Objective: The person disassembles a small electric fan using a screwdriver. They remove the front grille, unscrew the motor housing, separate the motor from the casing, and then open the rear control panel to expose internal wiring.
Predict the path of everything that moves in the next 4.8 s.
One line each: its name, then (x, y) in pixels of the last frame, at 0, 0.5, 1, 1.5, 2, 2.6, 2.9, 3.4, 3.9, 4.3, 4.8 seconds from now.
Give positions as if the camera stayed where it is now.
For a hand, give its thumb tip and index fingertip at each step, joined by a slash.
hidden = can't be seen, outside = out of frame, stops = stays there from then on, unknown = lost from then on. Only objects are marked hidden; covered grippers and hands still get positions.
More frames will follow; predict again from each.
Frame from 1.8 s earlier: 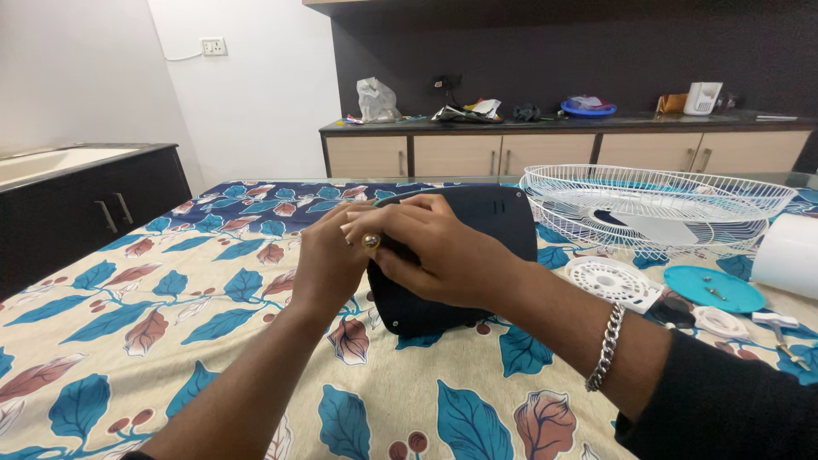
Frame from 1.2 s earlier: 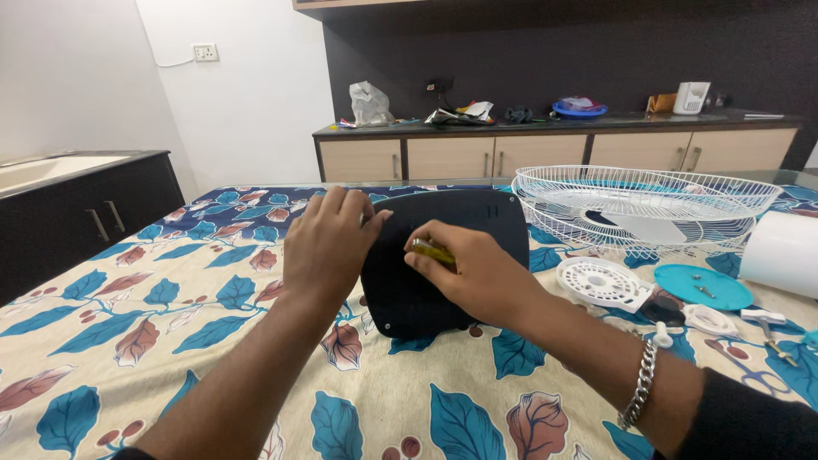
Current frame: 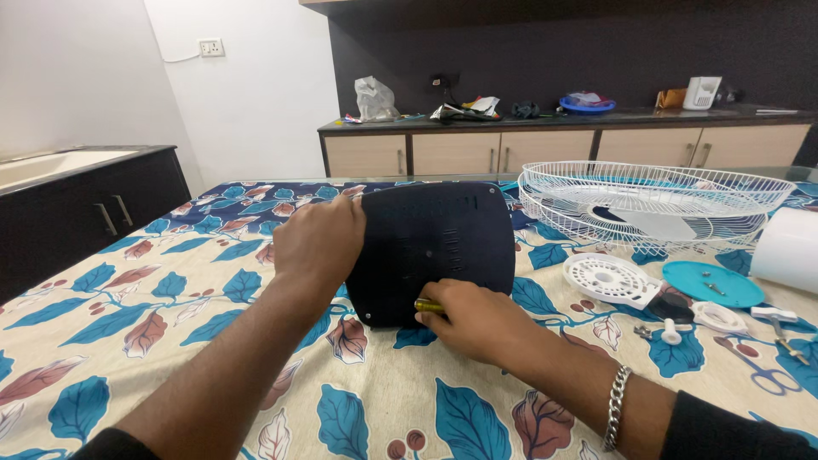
black fan base with attached motor: (428, 256) (430, 256) (430, 256) (430, 256) (430, 256) (430, 256) (430, 256) (429, 258) (447, 249) (424, 209) (455, 231)
yellow screwdriver: (433, 308) (428, 326) (441, 336) (443, 335) (457, 350) (491, 329) (529, 333) (610, 343) (549, 271) (448, 301) (449, 316)
small silver screw: hidden (411, 407) hidden hidden hidden (462, 331) (497, 331) hidden hidden hidden hidden
left hand: (356, 200)/(345, 219) (401, 294)/(385, 282) (464, 432)/(463, 372) (407, 416)/(419, 393) (410, 433)/(416, 379) (462, 333)/(443, 307) (495, 328)/(477, 306) (366, 260)/(339, 263) (387, 267)/(381, 280) (387, 263)/(391, 260) (397, 279)/(391, 263)
right hand: (422, 320)/(425, 305) (421, 337)/(423, 321) (442, 351)/(436, 334) (435, 348)/(439, 338) (440, 363)/(447, 354) (466, 344)/(461, 348) (501, 346)/(511, 349) (584, 354)/(589, 333) (547, 240)/(526, 255) (435, 309)/(438, 291) (436, 325)/(437, 300)

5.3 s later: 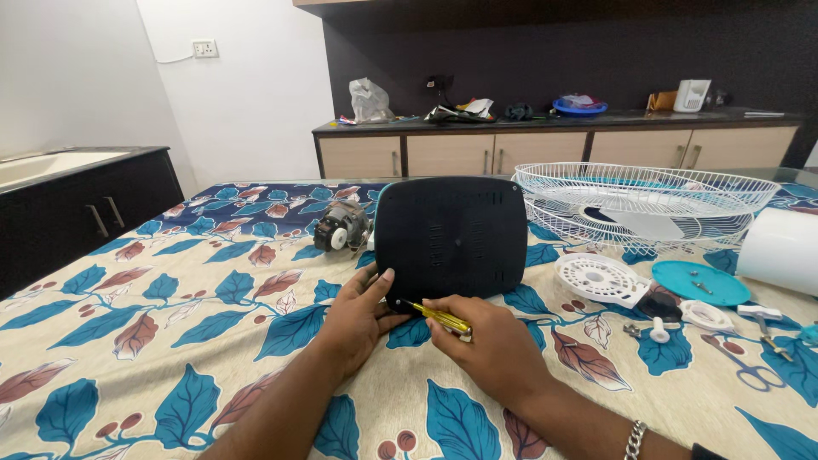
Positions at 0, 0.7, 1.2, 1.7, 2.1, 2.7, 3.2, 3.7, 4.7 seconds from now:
yellow screwdriver: (440, 317) (439, 321) (434, 328) (421, 306) (422, 298) (410, 316) (401, 317) (404, 319) (413, 319)
left hand: (389, 271)/(390, 264) (391, 276)/(390, 268) (404, 305)/(383, 268) (403, 316)/(380, 261) (409, 303)/(389, 273) (398, 306)/(399, 291) (397, 314)/(400, 299) (399, 316)/(400, 301) (399, 313)/(398, 294)
right hand: (429, 328)/(428, 305) (430, 333)/(425, 306) (425, 329)/(440, 323) (429, 321)/(437, 310) (428, 316)/(421, 297) (410, 345)/(403, 323) (401, 356)/(383, 329) (404, 357)/(389, 334) (412, 356)/(404, 332)

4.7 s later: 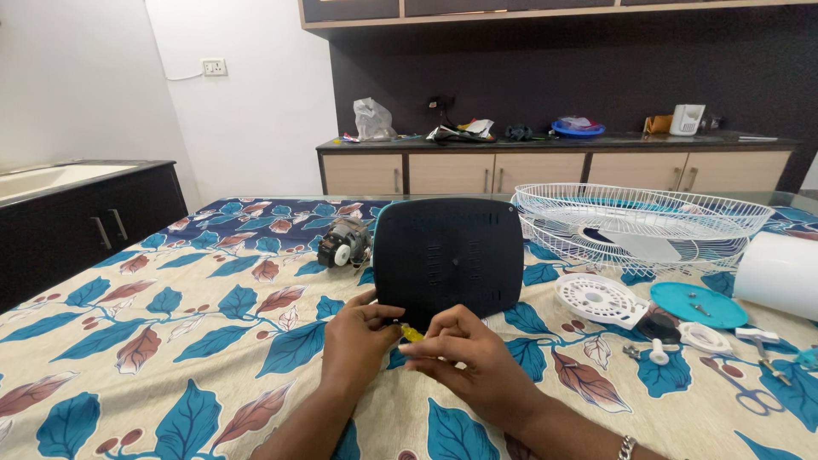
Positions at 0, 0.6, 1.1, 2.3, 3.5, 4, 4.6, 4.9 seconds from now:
yellow screwdriver: (413, 335) (415, 343) (416, 345) (409, 345) (446, 318) (442, 324) (441, 329) (447, 325)
left hand: (399, 328)/(398, 308) (396, 330)/(396, 313) (395, 332)/(394, 316) (392, 329)/(393, 316) (401, 325)/(383, 322) (397, 338)/(384, 324) (394, 338)/(387, 327) (414, 346)/(409, 332)
right hand: (412, 371)/(404, 347) (416, 366)/(417, 349) (413, 372)/(408, 348) (413, 368)/(400, 349) (434, 321)/(430, 315) (430, 330)/(425, 324) stops

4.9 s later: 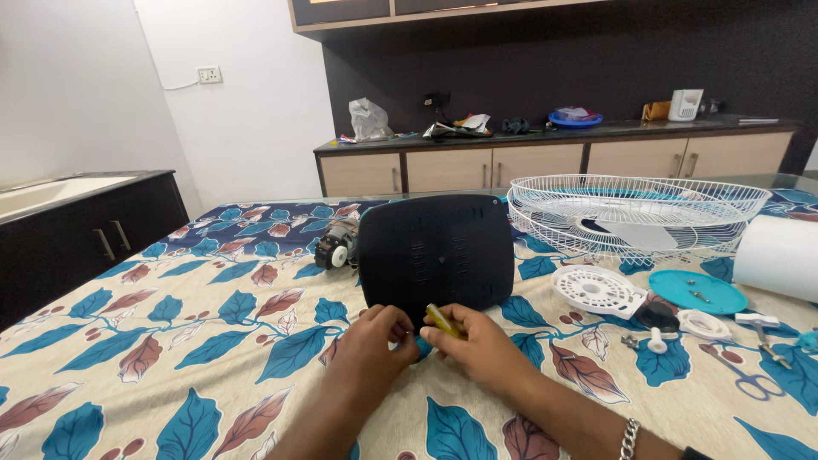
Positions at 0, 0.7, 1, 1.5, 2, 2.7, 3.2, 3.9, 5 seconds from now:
black fan base with attached motor: (437, 259) (439, 260) (437, 259) (427, 268) (417, 275) (410, 282) stops
yellow screwdriver: (444, 322) (540, 303) (579, 323) (579, 258) (547, 230) (515, 239) (516, 236) (513, 234) (499, 219)
left hand: (412, 345)/(406, 330) (392, 294)/(346, 274) (394, 294)/(366, 286) (370, 300)/(356, 295) (386, 247)/(355, 199) (473, 224)/(471, 207) (473, 224)/(466, 210) stops
right hand: (423, 333)/(423, 327) (525, 328)/(523, 315) (566, 350)/(561, 339) (572, 260)/(558, 283) (530, 230)/(543, 226) (498, 243)/(518, 239) (493, 237)/(512, 233) (492, 237)/(511, 234) (474, 229)/(486, 204)

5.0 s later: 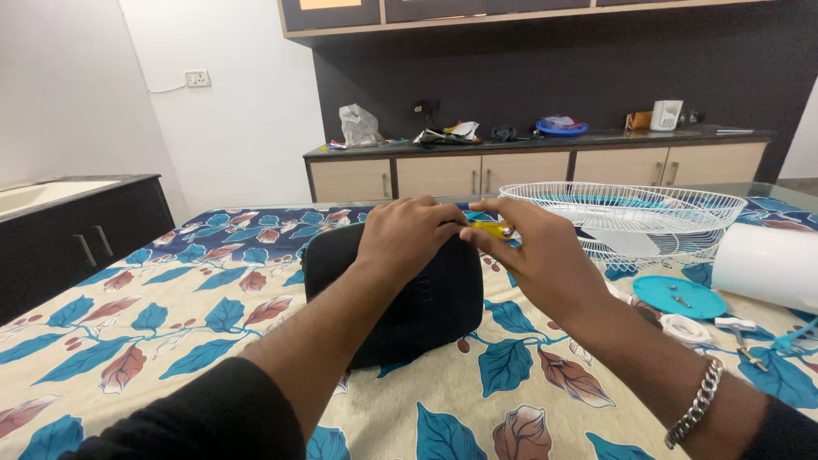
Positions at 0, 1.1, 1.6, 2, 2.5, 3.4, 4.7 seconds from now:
left hand: (461, 228)/(457, 222) (465, 234)/(461, 223) (467, 235)/(461, 226) (467, 235)/(457, 213) (469, 240)/(467, 222) (461, 247)/(465, 217) (456, 229)/(459, 210)
right hand: (465, 238)/(477, 214) (485, 258)/(474, 225) (505, 277)/(488, 260) (500, 251)/(491, 219) (501, 238)/(496, 242) (490, 240)/(498, 245) (473, 235)/(456, 222)

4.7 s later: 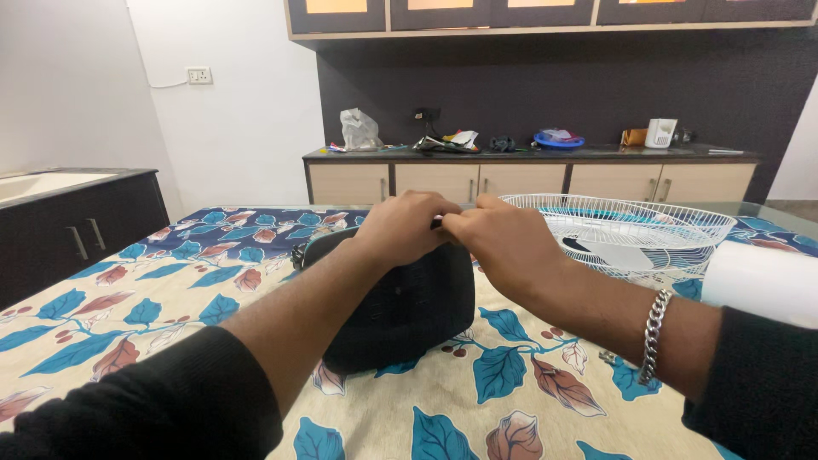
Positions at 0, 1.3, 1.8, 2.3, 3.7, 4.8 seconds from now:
yellow screwdriver: hidden (466, 239) (473, 233) (469, 235) (461, 238) (518, 262)
left hand: (454, 238)/(457, 218) (450, 231)/(448, 228) (451, 243)/(449, 221) (445, 248)/(444, 229) (440, 243)/(441, 229) (484, 265)/(481, 255)
right hand: (471, 244)/(455, 230) (466, 260)/(461, 235) (477, 253)/(478, 228) (471, 250)/(468, 230) (451, 254)/(454, 222) (490, 261)/(493, 279)

